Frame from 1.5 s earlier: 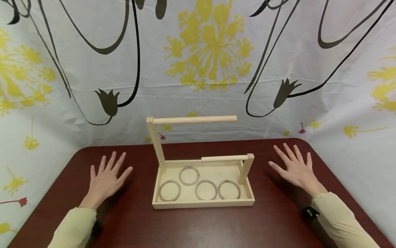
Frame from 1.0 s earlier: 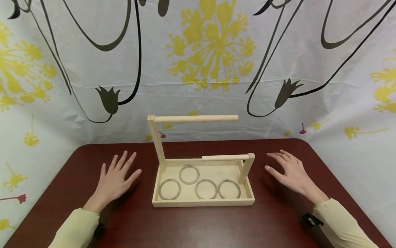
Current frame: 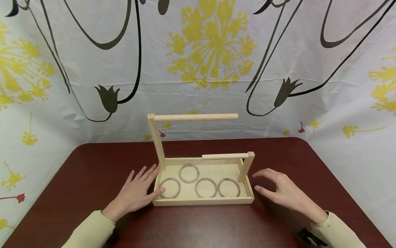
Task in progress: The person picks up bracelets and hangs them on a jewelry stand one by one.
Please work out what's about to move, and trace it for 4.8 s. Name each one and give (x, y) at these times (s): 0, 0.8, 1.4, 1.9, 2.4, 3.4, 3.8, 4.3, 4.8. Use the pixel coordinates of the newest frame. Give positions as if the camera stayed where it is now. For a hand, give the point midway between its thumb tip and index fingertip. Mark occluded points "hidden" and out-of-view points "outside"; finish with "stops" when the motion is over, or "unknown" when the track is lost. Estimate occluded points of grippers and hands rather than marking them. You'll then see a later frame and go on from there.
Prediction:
right hand: (257, 182) (235, 192) (218, 191) (211, 190) (208, 188) (205, 185) stops

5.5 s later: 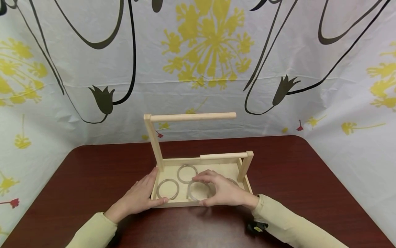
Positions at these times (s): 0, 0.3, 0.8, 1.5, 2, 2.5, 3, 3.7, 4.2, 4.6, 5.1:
translucent pale bangle bracelet: (199, 191) (199, 192) (198, 191) (202, 180) (216, 162) (230, 157) (236, 152) (237, 122) (222, 120) (217, 121) (211, 122)
right hand: (199, 192) (198, 193) (197, 191) (202, 180) (217, 163) (230, 156) (238, 151) (240, 120) (224, 118) (216, 119) (213, 122)

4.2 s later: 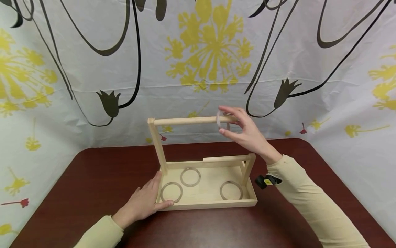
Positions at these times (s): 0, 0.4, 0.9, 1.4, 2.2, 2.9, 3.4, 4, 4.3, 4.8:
translucent pale bangle bracelet: (223, 122) (217, 123) (212, 124) (209, 124) (195, 125) (177, 126) (173, 127) stops
right hand: (224, 120) (217, 121) (214, 124) (211, 124) (197, 124) (179, 126) (176, 127) (188, 142) (193, 153) (194, 174)

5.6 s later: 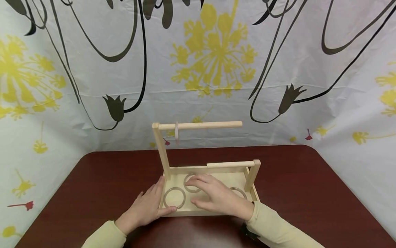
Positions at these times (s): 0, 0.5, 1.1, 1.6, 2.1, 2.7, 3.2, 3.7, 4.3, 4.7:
translucent pale bangle bracelet: (194, 183) (194, 183) (194, 183) (193, 182) (194, 182) (192, 184) (192, 187) (193, 188) (189, 186) (187, 188)
right hand: (192, 193) (193, 187) (194, 185) (193, 183) (193, 184) (193, 186) (193, 188) (192, 189) (187, 186) (185, 187)

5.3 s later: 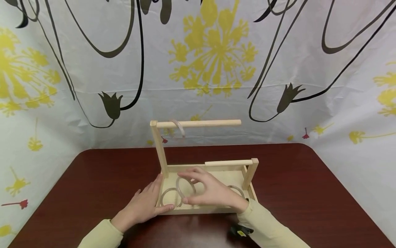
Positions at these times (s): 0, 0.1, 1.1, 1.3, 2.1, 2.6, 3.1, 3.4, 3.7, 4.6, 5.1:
translucent pale bangle bracelet: (186, 189) (189, 190) (212, 189) (218, 186) (235, 171) (241, 164) (244, 154) (245, 150) (246, 144) (236, 126) (226, 129)
right hand: (183, 188) (186, 189) (211, 188) (217, 185) (235, 170) (241, 163) (246, 153) (247, 149) (248, 143) (238, 126) (228, 128)

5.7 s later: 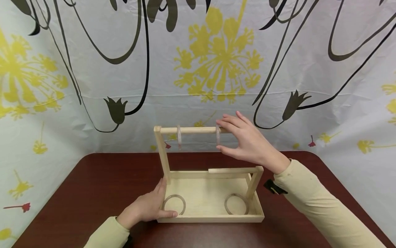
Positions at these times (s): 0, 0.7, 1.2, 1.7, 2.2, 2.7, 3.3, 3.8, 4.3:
translucent pale bangle bracelet: (218, 136) (204, 136) (198, 136) stops
translucent pale bangle bracelet: (174, 205) (174, 205) (174, 205) (174, 205) (174, 205) (174, 205) (174, 205) (178, 202) (181, 199)
left hand: (175, 194) (175, 194) (175, 194) (175, 194) (178, 199) (185, 202) (188, 204) (194, 204) (197, 201)
right hand: (221, 135) (206, 135) (200, 135) (209, 138) (239, 159) (262, 168) (262, 192) (259, 199) (257, 198)

